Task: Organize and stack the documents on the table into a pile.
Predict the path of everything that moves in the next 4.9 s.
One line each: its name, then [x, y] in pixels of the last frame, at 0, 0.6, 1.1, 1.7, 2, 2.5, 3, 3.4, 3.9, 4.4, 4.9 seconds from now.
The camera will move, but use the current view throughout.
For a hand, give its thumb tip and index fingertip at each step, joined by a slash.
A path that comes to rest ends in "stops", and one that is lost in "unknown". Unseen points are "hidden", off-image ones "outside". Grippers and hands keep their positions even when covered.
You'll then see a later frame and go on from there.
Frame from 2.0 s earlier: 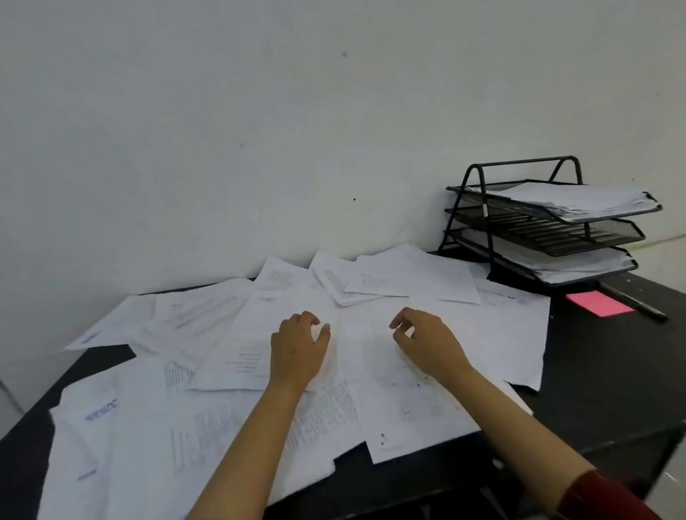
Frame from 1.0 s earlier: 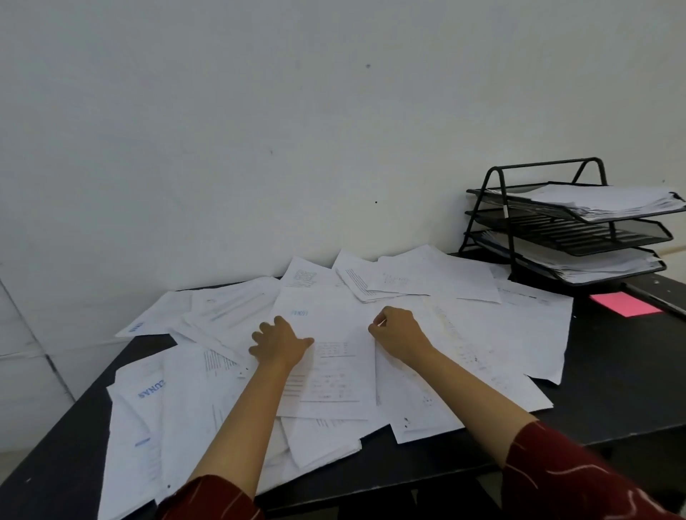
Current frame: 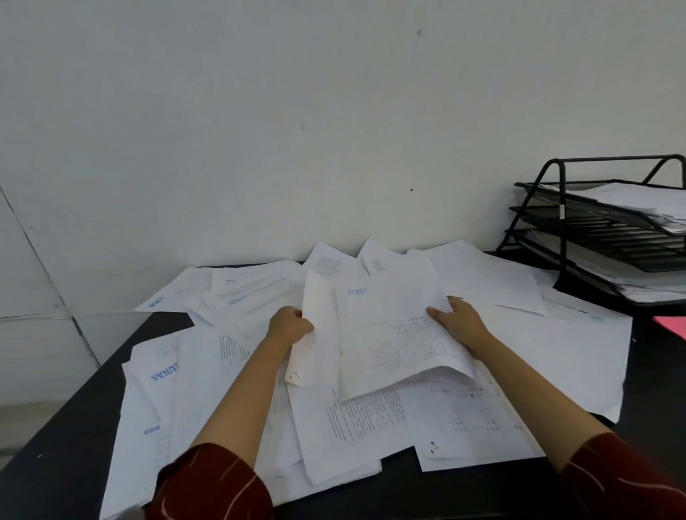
stack of white papers: [381, 332] [346, 335] [350, 297] [364, 331] [364, 329] [363, 328] [363, 327] [364, 330] [362, 331] [350, 341] [359, 345]
white sheet with short handwritten list: [480, 279] [480, 279] [480, 279] [474, 274] [471, 271] [466, 272] [460, 271] [437, 256] [433, 242] [374, 326] [359, 343]
left hand: [319, 329]/[309, 326] [311, 319]/[311, 308] [314, 291]/[309, 279] [327, 313]/[321, 302] [326, 312]/[320, 302] [326, 312]/[319, 303] [325, 312]/[317, 303] [326, 312]/[318, 303] [326, 313]/[306, 294] [306, 290]/[329, 302] [325, 311]/[327, 317]
right hand: [426, 306]/[435, 302] [399, 304]/[399, 300] [454, 295]/[449, 289] [441, 297]/[442, 288] [461, 283]/[464, 295] [448, 289]/[441, 291] [448, 288]/[451, 296] [443, 271]/[456, 273] [455, 251]/[463, 255] [363, 282]/[371, 252] [409, 290]/[402, 287]

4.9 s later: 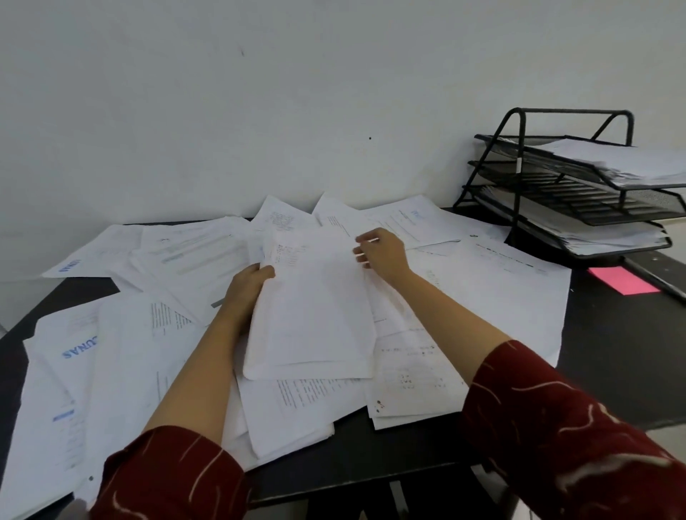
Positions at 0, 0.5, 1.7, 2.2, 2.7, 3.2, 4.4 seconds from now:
stack of white papers: [313, 306] [324, 245] [361, 173] [352, 187] [358, 163] [365, 195] [411, 264]
white sheet with short handwritten list: [313, 303] [324, 245] [362, 173] [352, 187] [358, 162] [365, 195] [411, 264]
left hand: [274, 271]/[277, 278] [293, 228]/[274, 197] [328, 173]/[315, 179] [315, 155]/[289, 149] [303, 142]/[288, 130] [325, 183]/[308, 166] [330, 272]/[321, 275]
right hand: [366, 246]/[359, 243] [357, 207]/[391, 210] [395, 178]/[405, 170] [392, 167]/[408, 162] [401, 163]/[405, 155] [405, 177]/[406, 175] [446, 246]/[443, 252]

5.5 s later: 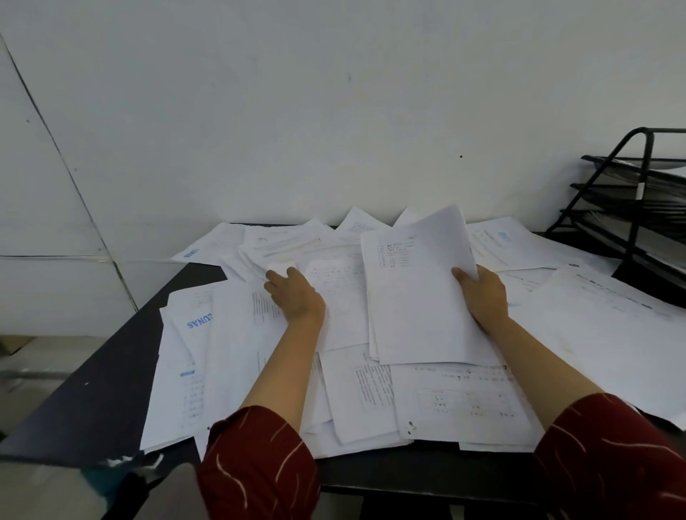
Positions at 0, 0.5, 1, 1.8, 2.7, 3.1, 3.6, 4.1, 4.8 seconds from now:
stack of white papers: [423, 292] [423, 292] [422, 290] [422, 290] [424, 294] [424, 293] [413, 280] [421, 272] [434, 211]
bunch of printed forms with gray bars: [316, 284] [322, 286] [325, 287] [327, 290] [330, 268] [281, 207] [407, 265] [428, 269] [446, 204]
left hand: [305, 288]/[295, 281] [307, 290]/[282, 287] [306, 294]/[283, 266] [302, 289]/[276, 283] [317, 269]/[277, 246] [248, 223]/[224, 212] [349, 259]/[344, 256] [386, 253]/[354, 251] [411, 160]/[370, 146]
right hand: [457, 268]/[457, 273] [457, 268]/[456, 272] [456, 268]/[458, 270] [457, 268]/[457, 272] [458, 269]/[455, 274] [460, 271]/[462, 274] [505, 241]/[463, 273] [455, 248]/[461, 244] [494, 175]/[507, 151]

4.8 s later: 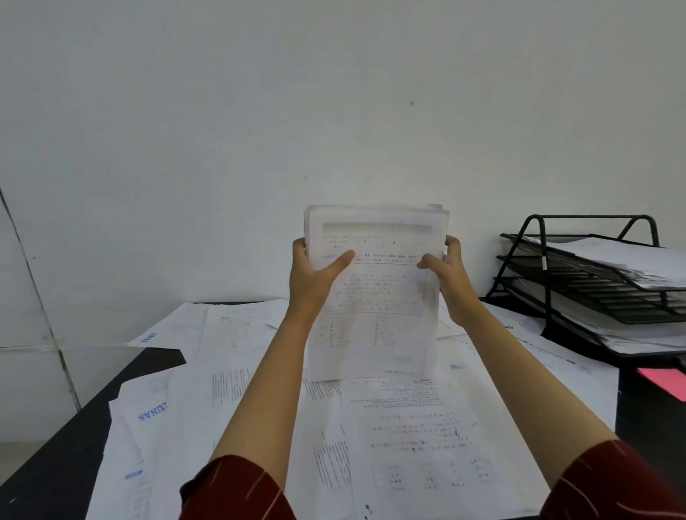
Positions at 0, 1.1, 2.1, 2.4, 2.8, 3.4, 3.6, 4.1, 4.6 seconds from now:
stack of white papers: [374, 292] [382, 291] [547, 389] [652, 440] outside outside outside stops
bunch of printed forms with gray bars: [374, 292] [382, 291] [547, 389] [652, 440] outside outside outside stops
left hand: [352, 251]/[320, 239] [338, 284]/[329, 273] [476, 355]/[462, 346] [577, 406]/[561, 398] [627, 434]/[615, 414] [611, 404]/[594, 378] [570, 387]/[566, 374] [427, 360]/[423, 351] [382, 370]/[351, 342]
right hand: [419, 261]/[429, 240] [420, 279]/[425, 267] [578, 355]/[573, 340] [683, 409]/[677, 406] outside outside [674, 386]/[672, 369] [506, 363]/[503, 356] [451, 362]/[476, 354]

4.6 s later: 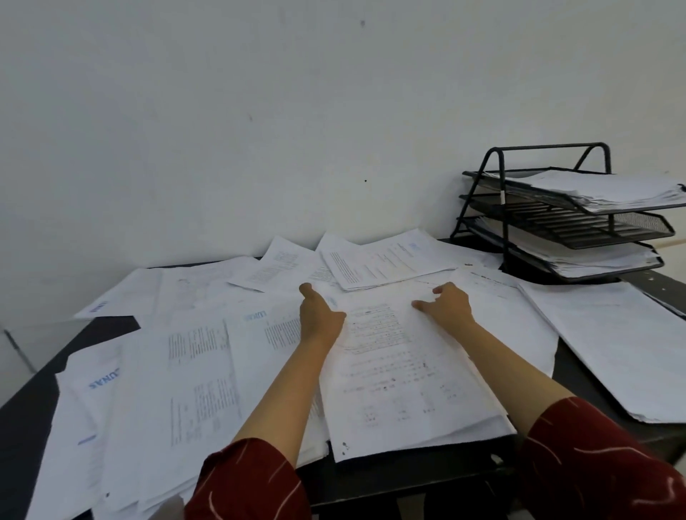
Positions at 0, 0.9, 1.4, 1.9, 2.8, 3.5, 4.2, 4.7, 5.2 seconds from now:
handwritten papers with blue stamp: [388, 370] [372, 349] [358, 358] [323, 368] [324, 360] [304, 359] [282, 380] [284, 380] [295, 377]
white sheets with bold heading: [504, 316] [504, 316] [504, 316] [487, 325] [466, 320] [468, 318] [471, 330] [440, 343] [428, 339]
left hand: [344, 315]/[311, 290] [338, 300]/[308, 276] [320, 307]/[308, 293] [294, 317]/[283, 304] [284, 316]/[262, 298] [269, 307]/[245, 290] [250, 331]/[227, 311] [248, 330]/[226, 312] [263, 326]/[234, 296]
right hand: [412, 300]/[436, 291] [432, 261]/[414, 273] [411, 315]/[421, 297] [427, 308]/[429, 301] [385, 312]/[395, 303] [377, 310]/[396, 310] [405, 306]/[407, 305] [364, 330]/[379, 320] [388, 298]/[392, 279]

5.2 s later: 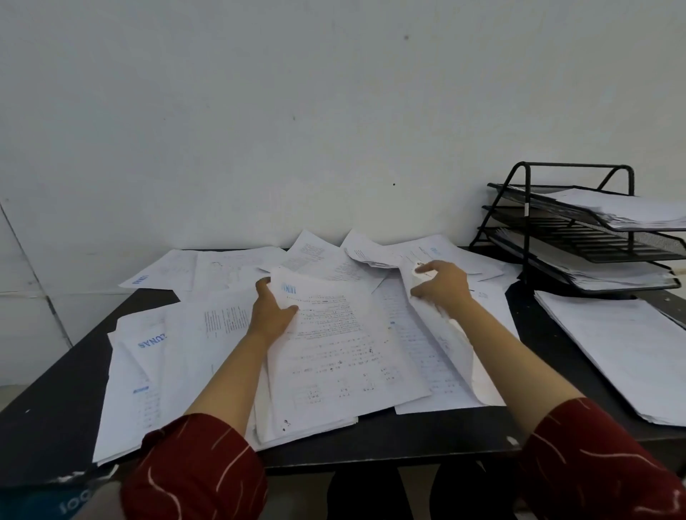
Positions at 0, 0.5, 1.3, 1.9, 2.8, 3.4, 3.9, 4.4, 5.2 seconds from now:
handwritten papers with blue stamp: [334, 348] [359, 362] [374, 223] [374, 218] [384, 235] [381, 227] [390, 268] [375, 296] [345, 305]
white sheets with bold heading: [456, 327] [396, 350] [390, 216] [375, 221] [385, 234] [382, 226] [390, 267] [375, 296] [345, 305]
white sheets with typed paragraphs: [204, 359] [204, 359] [204, 359] [204, 359] [204, 359] [204, 359] [204, 359] [204, 359] [220, 356]
left hand: [296, 308]/[271, 278] [302, 275]/[330, 302] [334, 199]/[275, 152] [343, 174]/[312, 160] [353, 237]/[335, 224] [342, 236]/[327, 223] [332, 253]/[339, 275] [295, 319]/[243, 297] [233, 325]/[221, 316]
right hand: [414, 292]/[418, 275] [337, 303]/[336, 297] [423, 211]/[434, 195] [419, 208]/[421, 193] [415, 239]/[427, 226] [414, 228]/[422, 223] [422, 261]/[426, 256] [407, 282]/[413, 279] [373, 289]/[376, 287]

